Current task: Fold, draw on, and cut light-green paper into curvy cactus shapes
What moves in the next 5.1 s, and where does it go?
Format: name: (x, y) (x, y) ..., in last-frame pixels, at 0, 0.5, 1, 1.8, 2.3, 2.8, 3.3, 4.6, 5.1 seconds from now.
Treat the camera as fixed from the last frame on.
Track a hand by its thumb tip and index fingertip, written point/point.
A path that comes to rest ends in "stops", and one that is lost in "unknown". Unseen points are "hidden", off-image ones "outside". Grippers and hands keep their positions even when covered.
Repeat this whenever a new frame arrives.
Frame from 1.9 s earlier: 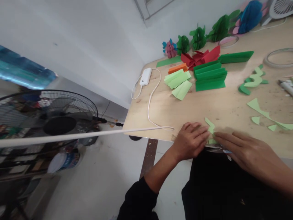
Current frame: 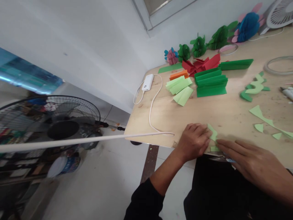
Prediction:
blue-handled scissors: (224, 159) (227, 157) (230, 123) (226, 120) (233, 122) (240, 134) (234, 133) (238, 133) (235, 143)
left hand: (210, 141)/(210, 134) (210, 140)/(212, 133) (210, 140)/(211, 133) (211, 140)/(210, 134) (211, 140)/(211, 134) (209, 141)/(208, 140) (210, 143)/(209, 141) (212, 149)/(213, 138) (212, 148)/(214, 140)
right hand: (234, 154)/(215, 147) (231, 154)/(216, 145) (223, 126)/(218, 126) (218, 124)/(216, 128) (224, 126)/(220, 127) (231, 140)/(223, 137) (226, 139)/(219, 135) (228, 138)/(223, 138) (227, 145)/(219, 138)

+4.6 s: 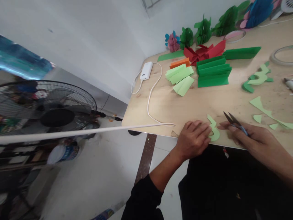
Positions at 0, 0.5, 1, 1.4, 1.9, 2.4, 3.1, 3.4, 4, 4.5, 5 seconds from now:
blue-handled scissors: (236, 123) (232, 133) (226, 137) (225, 136) (225, 136) (224, 137) (224, 138) (224, 138) (224, 138) (224, 138) (217, 134)
left hand: (209, 139)/(211, 129) (209, 138)/(211, 130) (207, 137)/(210, 130) (206, 145)/(210, 137) (203, 146)/(209, 139) (205, 139)/(207, 134) (211, 130)/(208, 127) (211, 130)/(208, 127) (210, 132)/(210, 127) (215, 146)/(214, 133) (216, 145)/(214, 134)
right hand: (226, 128)/(220, 128) (225, 135)/(217, 128) (226, 141)/(216, 132) (227, 140)/(215, 131) (226, 140)/(216, 131) (227, 141)/(216, 131) (226, 141)/(216, 133) (227, 140)/(216, 132) (225, 140)/(214, 133) (226, 141)/(216, 133) (222, 136)/(210, 127)

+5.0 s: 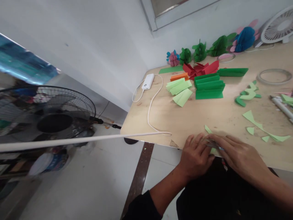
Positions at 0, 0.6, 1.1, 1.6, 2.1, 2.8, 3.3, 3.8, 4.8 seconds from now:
blue-handled scissors: (214, 145) (207, 134) (212, 136) (211, 138) (212, 137) (231, 127) outside (287, 111) outside
curvy light-green cactus cutout: (211, 139) (214, 145) (211, 142) (207, 129) (211, 141) stops
left hand: (214, 156)/(212, 144) (214, 156)/(212, 143) (213, 156)/(212, 142) (216, 159)/(214, 143) (206, 167)/(209, 155) (210, 161)/(213, 150) (212, 160)/(216, 150) (205, 141)/(207, 138) (206, 139)/(206, 137)
right hand: (219, 147)/(207, 137) (215, 135)/(203, 128) (217, 139)/(207, 131) (216, 140)/(207, 133) (216, 139)/(206, 132) (224, 130)/(215, 126) (291, 106)/(277, 108) (271, 112)/(259, 116) outside/(279, 121)

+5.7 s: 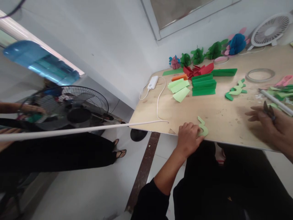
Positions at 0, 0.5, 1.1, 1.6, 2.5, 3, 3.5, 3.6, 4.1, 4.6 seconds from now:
blue-handled scissors: (270, 112) (266, 113) (264, 114) (268, 113) (264, 115) (262, 116) (262, 116) (262, 116) (261, 115) (274, 109)
curvy light-green cactus cutout: (202, 127) (202, 129) (204, 128) (213, 117) (227, 97) stops
folded light-green paper rectangle: (181, 94) (181, 94) (181, 94) (181, 94) (181, 94) (183, 93) (185, 97) (185, 97) (193, 101) (205, 107)
left hand: (203, 137)/(200, 133) (202, 138)/(200, 137) (199, 137)/(201, 138) (217, 92)/(217, 93) (211, 105)/(211, 103) (183, 100)/(179, 96) stops
right hand: (256, 113)/(250, 111) (253, 114)/(247, 111) (252, 115)/(247, 113) (258, 114)/(251, 111) (252, 118)/(248, 112) (250, 120)/(247, 114) (251, 120)/(246, 114) (250, 120)/(246, 113) (252, 118)/(247, 112) (259, 110)/(252, 111)

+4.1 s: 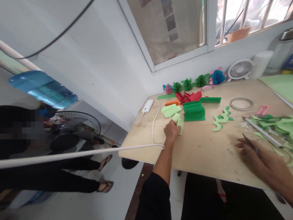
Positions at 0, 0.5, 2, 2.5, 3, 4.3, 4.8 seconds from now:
blue-handled scissors: (251, 145) (261, 140) hidden hidden (256, 142) (237, 130) (265, 116)
folded light-green paper rectangle: (186, 127) (197, 135) hidden hidden (234, 143) (197, 119) (200, 121)
folded dark-green paper rectangle: (195, 118) (195, 118) (211, 123) (201, 117) (193, 117) stops
right hand: (243, 148)/(239, 140) (247, 141)/(242, 140) unknown

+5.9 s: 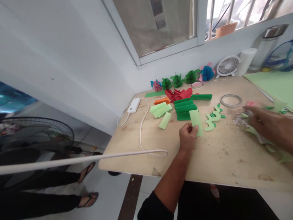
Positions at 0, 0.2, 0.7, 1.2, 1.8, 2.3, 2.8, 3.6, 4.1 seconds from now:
folded light-green paper rectangle: (196, 123) (196, 123) (199, 127) (208, 148) (211, 155) stops
white pen: (256, 127) (259, 122) (271, 130) (243, 162) (243, 165) stops
left hand: (200, 125)/(196, 130) (200, 125)/(196, 130) (201, 130)/(199, 129) (209, 156)/(200, 138) (201, 146)/(203, 139) (204, 131)/(207, 128) stops
right hand: (249, 115)/(245, 110) (262, 111)/(257, 109) (245, 122)/(242, 124) (224, 149)/(215, 146) (225, 154)/(215, 147) (224, 155)/(215, 149) stops

